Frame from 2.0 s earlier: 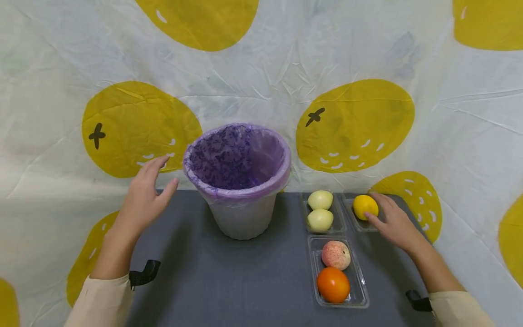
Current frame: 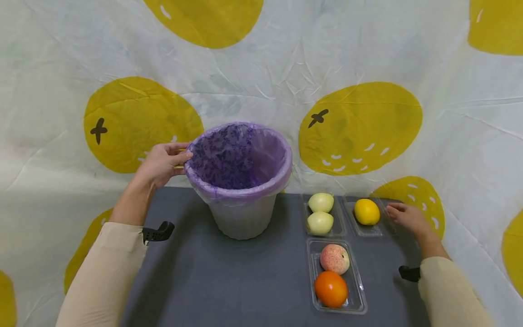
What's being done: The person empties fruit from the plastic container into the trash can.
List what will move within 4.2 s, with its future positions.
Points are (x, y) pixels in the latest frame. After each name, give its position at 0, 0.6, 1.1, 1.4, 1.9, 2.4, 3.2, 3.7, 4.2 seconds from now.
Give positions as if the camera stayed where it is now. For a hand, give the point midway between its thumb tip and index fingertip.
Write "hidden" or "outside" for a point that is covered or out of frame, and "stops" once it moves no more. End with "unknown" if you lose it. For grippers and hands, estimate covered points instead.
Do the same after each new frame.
clear plastic container: (371, 216) (371, 216) (370, 217) (369, 217) (368, 217) (366, 218) (365, 205) (356, 191) (343, 170)
round yellow-orange fruit: (367, 212) (367, 212) (367, 214) (366, 214) (363, 215) (359, 217) (360, 209) (349, 199) (337, 181)
right hand: (394, 207) (389, 212) (389, 219) (388, 220) (388, 221) (389, 220) (392, 206) (383, 191) (372, 171)

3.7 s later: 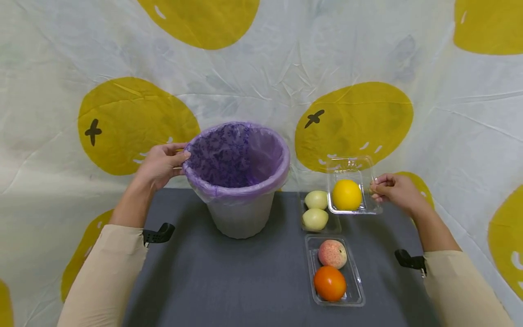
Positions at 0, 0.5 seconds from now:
clear plastic container: (353, 186) (340, 166)
round yellow-orange fruit: (346, 195) (334, 177)
right hand: (378, 187) (368, 167)

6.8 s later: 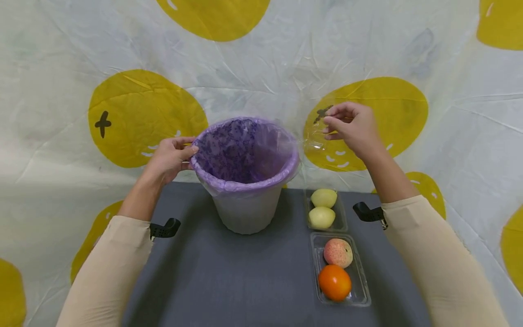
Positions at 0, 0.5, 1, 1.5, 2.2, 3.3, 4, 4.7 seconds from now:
clear plastic container: (301, 123) (341, 128) (366, 144) (380, 163) (392, 189) (391, 215) stops
right hand: (331, 119) (362, 135) (387, 154) (401, 172) (413, 192) (413, 212) (409, 215) (427, 211)

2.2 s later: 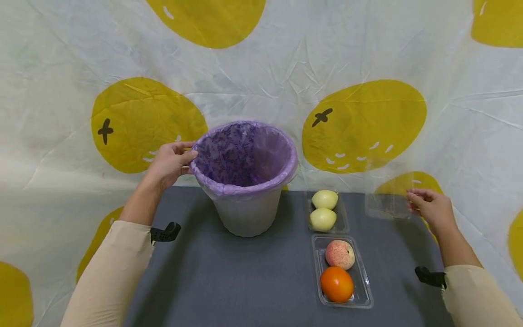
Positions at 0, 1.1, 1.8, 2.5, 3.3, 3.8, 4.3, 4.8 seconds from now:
clear plastic container: (390, 191) (390, 217) (388, 218) (392, 220) stops
right hand: (413, 193) (414, 213) (410, 216) (428, 212) (388, 197) (362, 197) (348, 204) (345, 211)

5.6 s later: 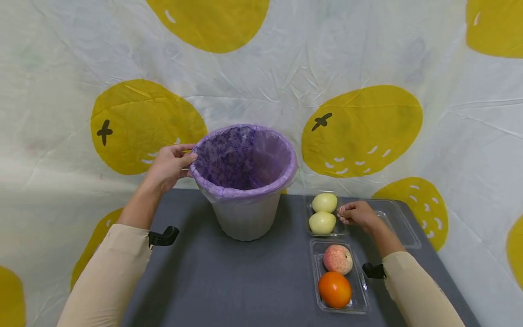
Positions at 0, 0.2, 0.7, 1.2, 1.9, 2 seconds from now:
clear plastic container: (326, 216) (328, 216) (330, 211) (332, 198) (336, 178) (336, 174)
pale yellow oval fruit: (324, 203) (326, 204) (329, 199) (331, 186) (333, 166) (334, 161)
pale yellow oval fruit: (322, 223) (324, 225) (326, 220) (328, 208) (332, 192) (332, 187)
right hand: (345, 214) (347, 213) (350, 210) (353, 195) (357, 176) (358, 171)

